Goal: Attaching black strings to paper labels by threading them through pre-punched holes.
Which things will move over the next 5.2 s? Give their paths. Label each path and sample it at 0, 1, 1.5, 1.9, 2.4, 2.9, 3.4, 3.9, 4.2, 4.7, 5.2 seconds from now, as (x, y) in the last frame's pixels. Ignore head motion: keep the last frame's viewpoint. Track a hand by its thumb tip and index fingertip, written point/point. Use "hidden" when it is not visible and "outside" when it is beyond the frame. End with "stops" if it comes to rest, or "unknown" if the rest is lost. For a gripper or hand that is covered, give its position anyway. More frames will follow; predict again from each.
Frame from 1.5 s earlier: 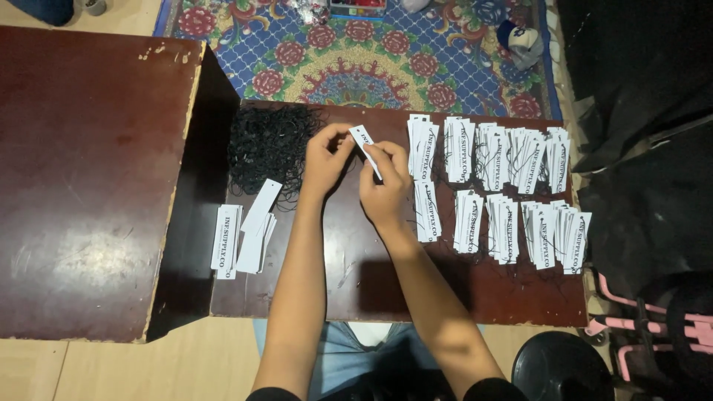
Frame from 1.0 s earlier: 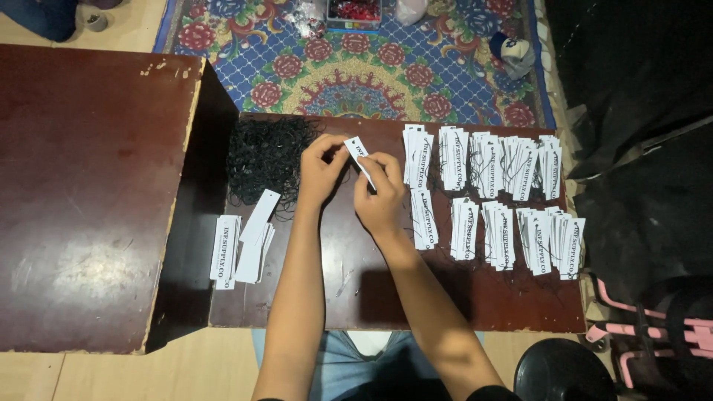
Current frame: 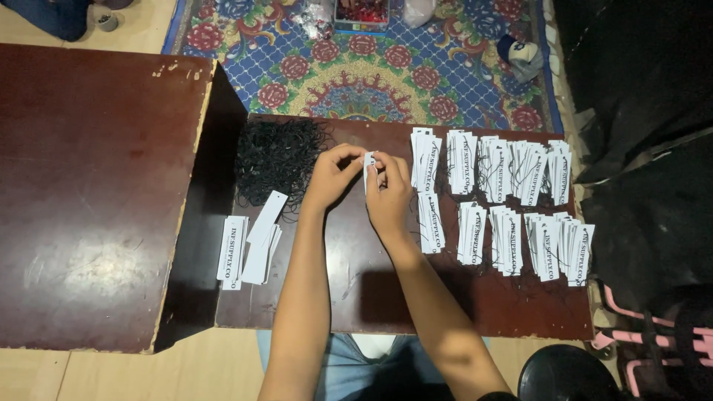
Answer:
white printed paper label with black string: (370, 173) (360, 171) (346, 157) (350, 157) (365, 155) (430, 221) stops
left hand: (368, 161)/(373, 155) (361, 149)/(362, 149) (328, 134)/(330, 132) (334, 135)/(336, 133) (327, 134)/(341, 138) (334, 133)/(348, 136) (295, 136)/(317, 147) (284, 137)/(310, 155) (303, 136)/(324, 155) (359, 145)/(365, 153) (354, 144)/(363, 158)
right hand: (373, 167)/(375, 157) (363, 176)/(362, 187) (356, 191)/(356, 196) (353, 177)/(365, 175) (367, 177)/(373, 169) (433, 238)/(440, 237) (403, 223)/(408, 225) (341, 172)/(342, 162) (342, 171)/(344, 170) (362, 162)/(358, 160) (382, 160)/(375, 155)

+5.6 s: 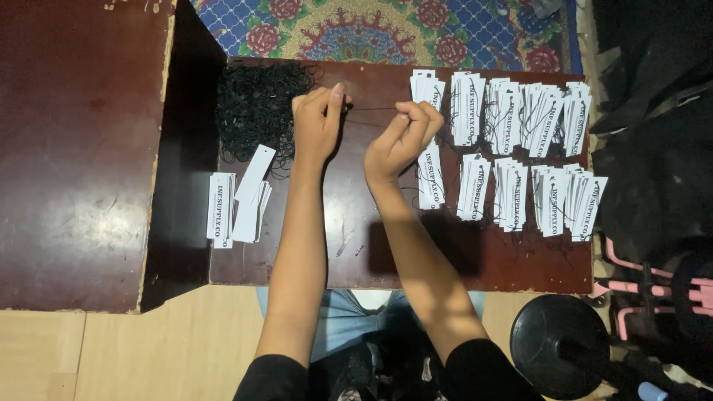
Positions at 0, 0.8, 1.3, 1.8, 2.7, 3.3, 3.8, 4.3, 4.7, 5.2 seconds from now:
thin black string: (373, 108) (378, 108) (379, 109) (377, 110) (387, 111) (379, 104) (372, 98) (375, 94) (383, 103) (392, 114)
left hand: (343, 87)/(351, 105) (328, 81)/(344, 99) (337, 87)/(343, 95) (336, 96)/(342, 91) (359, 101)/(344, 122) (320, 84)/(322, 79) (369, 103)/(369, 94) (370, 102)/(373, 85) (373, 101)/(377, 94) (379, 101)/(382, 98)
right hand: (407, 112)/(397, 107) (441, 111)/(435, 105) (437, 111)/(431, 103) (441, 107)/(453, 99) (461, 107)/(467, 99) (440, 98)/(440, 85) (382, 94)/(380, 94) (376, 97)/(373, 98) (368, 98)/(367, 99) (465, 92)/(472, 77)

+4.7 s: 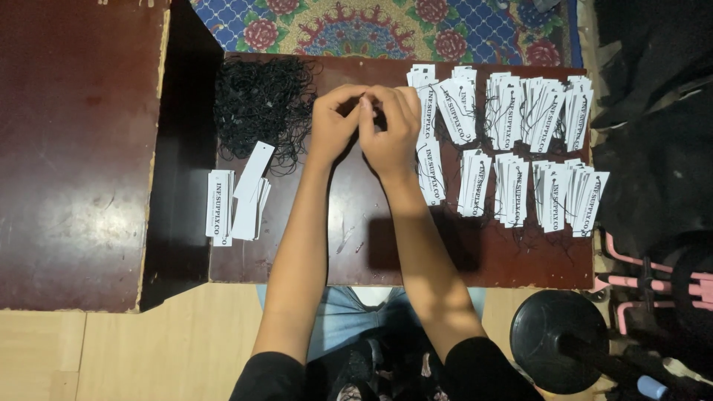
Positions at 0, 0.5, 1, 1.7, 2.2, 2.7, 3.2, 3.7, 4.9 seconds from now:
thin black string: (381, 99) (391, 110) hidden hidden hidden hidden hidden hidden hidden
stack of white strung labels: (458, 106) (458, 106) (459, 86) (458, 92) (465, 90) (472, 88) (485, 83) (485, 86) (460, 85)
left hand: (371, 97)/(375, 90) (377, 96)/(381, 94) (397, 120)/(398, 106) (417, 115)/(417, 113) (425, 119)/(427, 114) (414, 107)/(418, 101) (461, 36)/(467, 37) (386, 54)/(390, 51) (393, 101)/(398, 103)
right hand: (367, 94)/(365, 95) (465, 87)/(472, 72) (475, 85)/(472, 75) (459, 109)/(464, 95) (459, 108)/(464, 97) (462, 106)/(467, 97) (460, 99)/(462, 92) (471, 104)/(466, 91) (462, 109)/(470, 90)

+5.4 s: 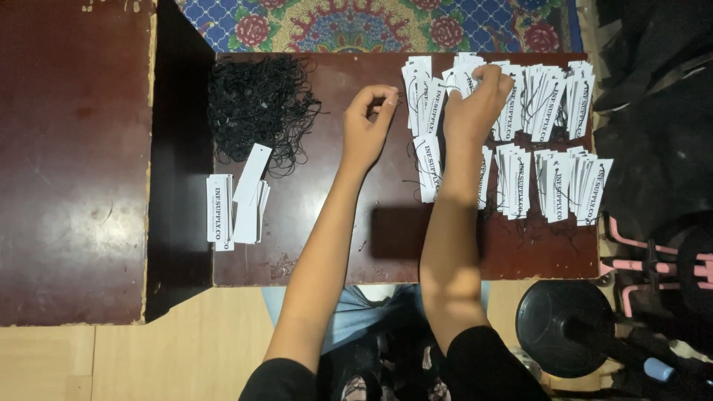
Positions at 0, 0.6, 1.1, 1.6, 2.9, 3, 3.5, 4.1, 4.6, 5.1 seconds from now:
left hand: (392, 97)/(397, 99) (407, 104)/(409, 105) stops
right hand: (461, 96)/(472, 78) (438, 106)/(447, 98) (428, 95)/(436, 83) (454, 112)/(467, 90) (451, 93)/(481, 74) (457, 93)/(480, 75) (461, 93)/(475, 77) (455, 92)/(465, 85) (449, 93)/(467, 81) (449, 87)/(470, 80)

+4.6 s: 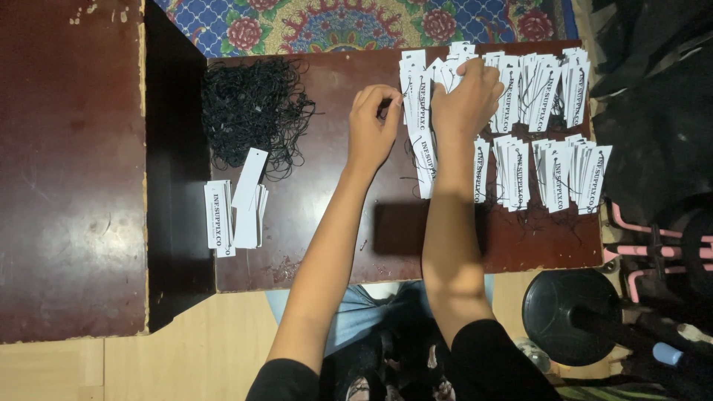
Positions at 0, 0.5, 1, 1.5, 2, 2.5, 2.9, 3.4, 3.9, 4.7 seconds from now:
thin black string: hidden hidden hidden hidden hidden hidden hidden hidden (354, 101) (343, 115)
stack of white strung labels: (450, 72) (452, 69) (465, 64) (461, 65) (457, 65) (459, 64) (458, 65) (464, 84) stops
left hand: (395, 101)/(400, 104) (395, 100)/(401, 104) (396, 101)/(401, 104) (395, 102)/(401, 105) (395, 102)/(402, 106) (396, 102)/(401, 106) (397, 101)/(402, 106) (387, 98)/(395, 101) (354, 96)/(358, 95) (276, 79)/(292, 97)
right hand: (442, 87)/(459, 75) (441, 81)/(462, 73) (453, 67)/(483, 51) (450, 71)/(469, 63) (442, 69)/(463, 68) (450, 72)/(469, 55) (448, 74)/(466, 59) (443, 53)/(455, 43) (362, 103)/(352, 90) (377, 90)/(377, 92)

